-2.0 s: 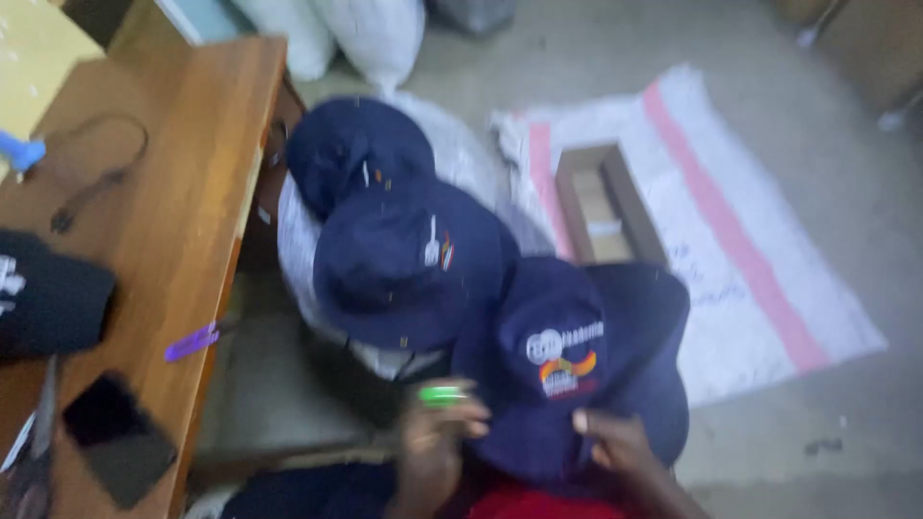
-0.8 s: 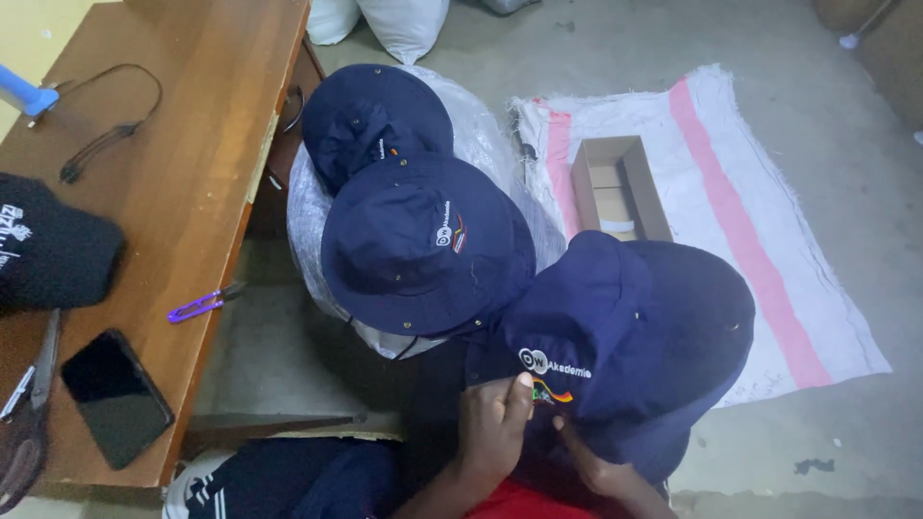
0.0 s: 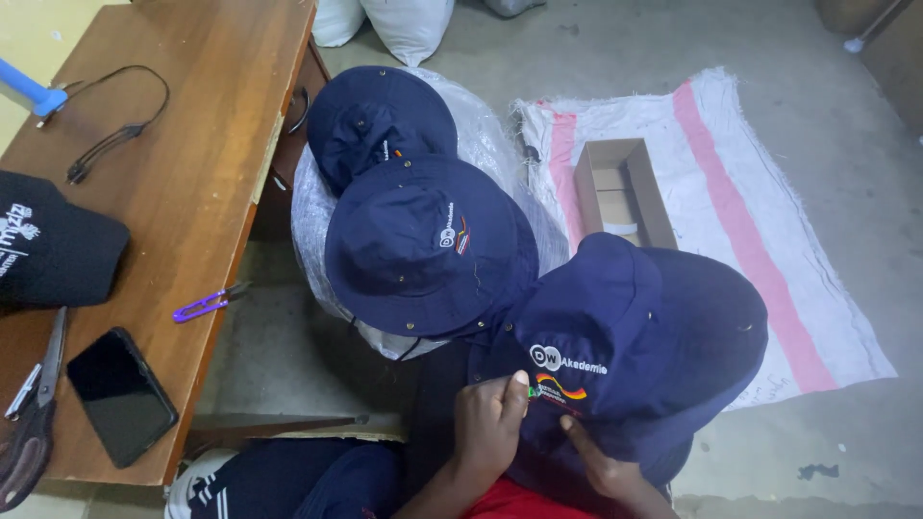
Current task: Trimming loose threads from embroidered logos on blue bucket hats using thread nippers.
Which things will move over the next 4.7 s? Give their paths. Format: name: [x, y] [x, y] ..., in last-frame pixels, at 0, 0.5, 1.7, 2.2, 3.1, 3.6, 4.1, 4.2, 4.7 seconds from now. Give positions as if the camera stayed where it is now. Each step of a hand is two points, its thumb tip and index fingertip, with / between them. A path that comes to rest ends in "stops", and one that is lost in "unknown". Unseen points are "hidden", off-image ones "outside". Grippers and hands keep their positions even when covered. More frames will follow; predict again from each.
navy bucket hat with embroidered logos: [593, 349] [586, 348] hidden hidden [569, 364] [559, 373] [554, 375] [554, 375] [565, 373]
green lighter: [531, 391] [551, 409] [534, 386] [503, 376] [267, 351] [156, 340] stops
purple thread nippers: [209, 303] [209, 303] [209, 303] [209, 303] [209, 303] [213, 313] [339, 347] [368, 355] [535, 400]
left hand: [521, 376]/[522, 412] [543, 393]/[541, 421] [526, 370]/[513, 405] [497, 358]/[490, 395] [172, 337]/[134, 312] [235, 330]/[198, 294] [401, 364]/[418, 362] [499, 407]/[503, 372] [527, 415]/[529, 378]
right hand: [566, 419]/[568, 395] [569, 439]/[557, 419] unknown

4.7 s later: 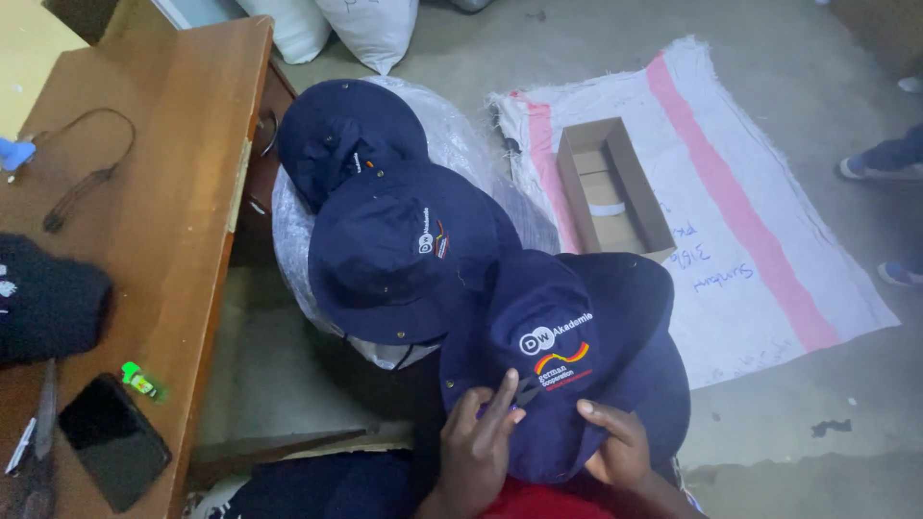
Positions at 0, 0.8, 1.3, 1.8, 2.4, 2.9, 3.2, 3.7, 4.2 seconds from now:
navy bucket hat with embroidered logos: [554, 363] [559, 364] [559, 361] [553, 357] [554, 335] [565, 304] [559, 336] [561, 346] [555, 356]
purple thread nippers: [519, 396] [527, 395] [525, 384] [490, 384] [439, 383] [421, 355] [475, 396] [524, 404] [496, 379]
left hand: [517, 411]/[511, 375] [524, 409]/[518, 375] [522, 400]/[521, 368] [541, 501]/[566, 499] [478, 378]/[446, 318] [458, 343]/[444, 331] [493, 384]/[504, 353] [523, 402]/[527, 352] [515, 385]/[523, 355]
right hand: [579, 405]/[548, 387] [583, 409]/[563, 397] [583, 406]/[556, 385] [594, 403]/[570, 381] [630, 311]/[606, 297] [619, 333]/[598, 327] [611, 391]/[585, 372] [613, 393]/[585, 344] [609, 382]/[565, 363]

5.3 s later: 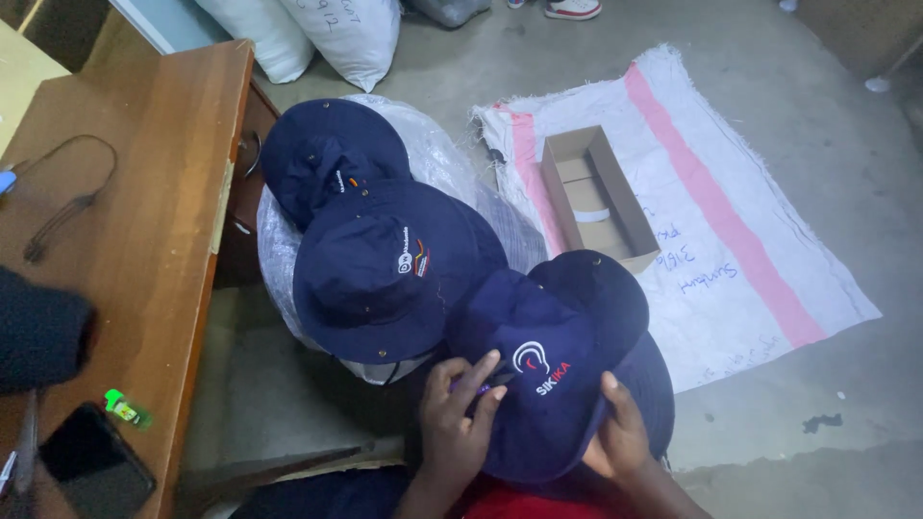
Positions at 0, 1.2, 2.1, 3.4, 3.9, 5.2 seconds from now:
navy bucket hat with embroidered logos: [541, 363] [566, 363] [551, 372] [606, 365] stops
navy bucket hat with embroidered logos: [387, 271] [387, 271] [378, 280] [499, 372] stops
purple thread nippers: [486, 385] [440, 325] [403, 286] [500, 412] [494, 429] [463, 436]
left hand: [502, 392]/[485, 350] [453, 315]/[443, 281] [416, 287]/[402, 261] [495, 419]/[492, 401] [504, 423]/[491, 397] [491, 420]/[496, 409]
right hand: [604, 374]/[561, 360] [612, 337]/[597, 340] [512, 434]/[507, 427] [531, 404]/[528, 368] [515, 407]/[512, 378] [534, 386]/[516, 373]

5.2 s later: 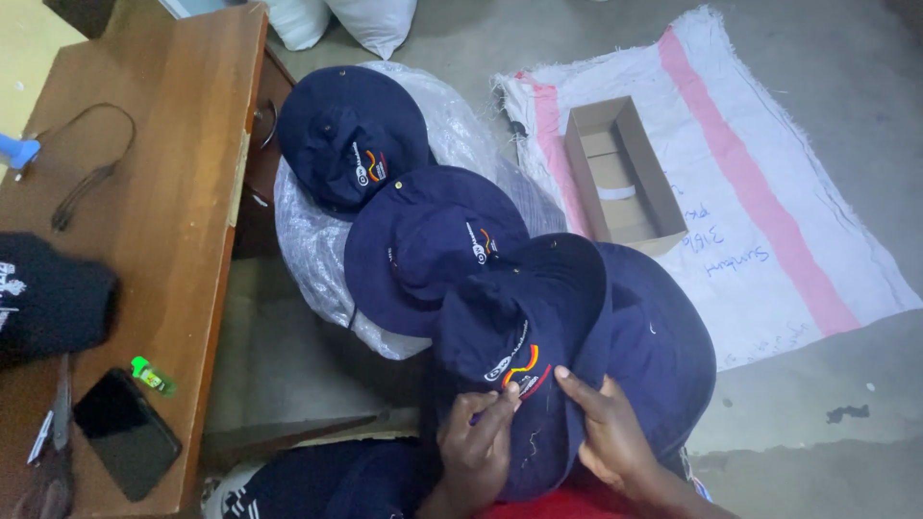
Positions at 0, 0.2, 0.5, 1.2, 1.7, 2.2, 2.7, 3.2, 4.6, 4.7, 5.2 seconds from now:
purple thread nippers: [480, 417] [513, 400] [485, 414] [471, 398] [470, 395] [486, 391] stops
left hand: [510, 402]/[515, 391] [514, 403]/[508, 386] [512, 400]/[517, 387] [496, 409]/[499, 379] [495, 406]/[500, 382] [518, 407]/[518, 382] [521, 413]/[525, 389] [527, 405]/[525, 388] [529, 397]/[522, 382] stops
right hand: [556, 370]/[537, 356] [554, 374]/[541, 352] [548, 373]/[536, 351] [564, 393]/[540, 395] [594, 395]/[550, 376] [545, 400]/[536, 369] [556, 399]/[544, 367] [555, 403]/[544, 369] [548, 404]/[535, 380] stops

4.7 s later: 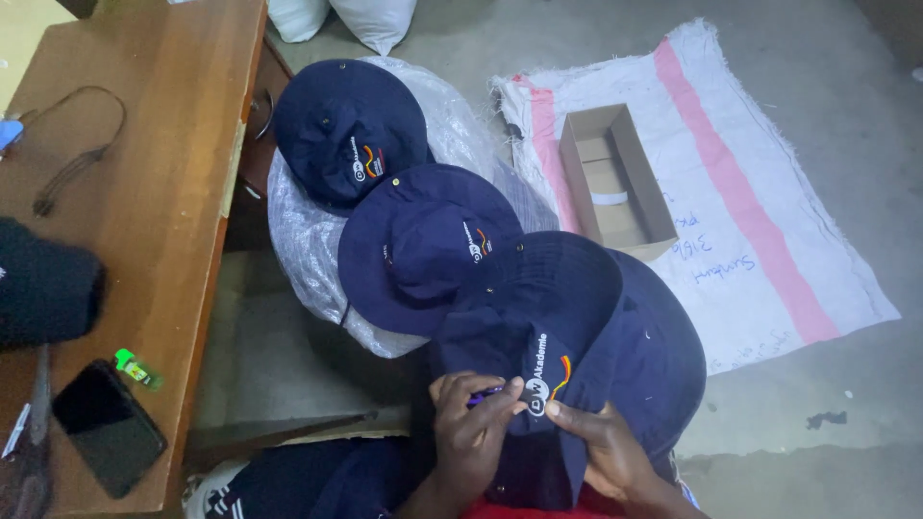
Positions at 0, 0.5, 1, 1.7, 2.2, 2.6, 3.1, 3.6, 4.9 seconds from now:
purple thread nippers: [487, 394] [488, 396] [486, 394] [490, 404] [489, 400] [490, 391] [491, 398] [490, 412] [510, 432]
left hand: [527, 400]/[522, 385] [523, 400]/[521, 389] [522, 399]/[520, 380] [531, 411]/[523, 387] [522, 408]/[515, 383] [526, 394]/[523, 381] [522, 394]/[526, 385] [526, 416]/[517, 389] [533, 425]/[525, 403]

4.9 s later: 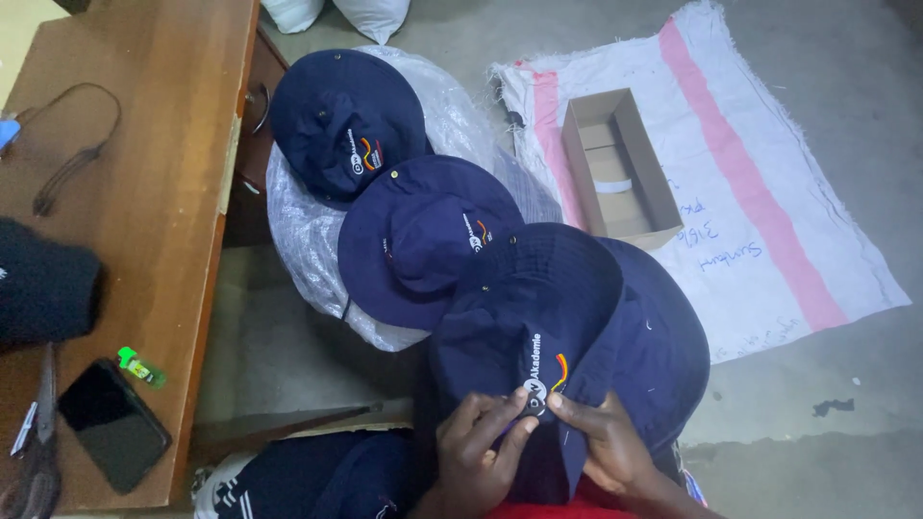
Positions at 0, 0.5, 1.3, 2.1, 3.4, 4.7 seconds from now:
purple thread nippers: [509, 425] [513, 418] [518, 408] [467, 399] [426, 348] [409, 364]
left hand: [532, 418]/[523, 396] [532, 417]/[521, 391] [526, 411]/[517, 389] [501, 404]/[491, 370] [430, 354]/[428, 311] [427, 360]/[407, 326]
right hand: [546, 400]/[532, 375] [548, 399]/[534, 375] [546, 401]/[532, 383] [561, 392]/[533, 375] [554, 387]/[534, 370] [588, 381]/[572, 358]

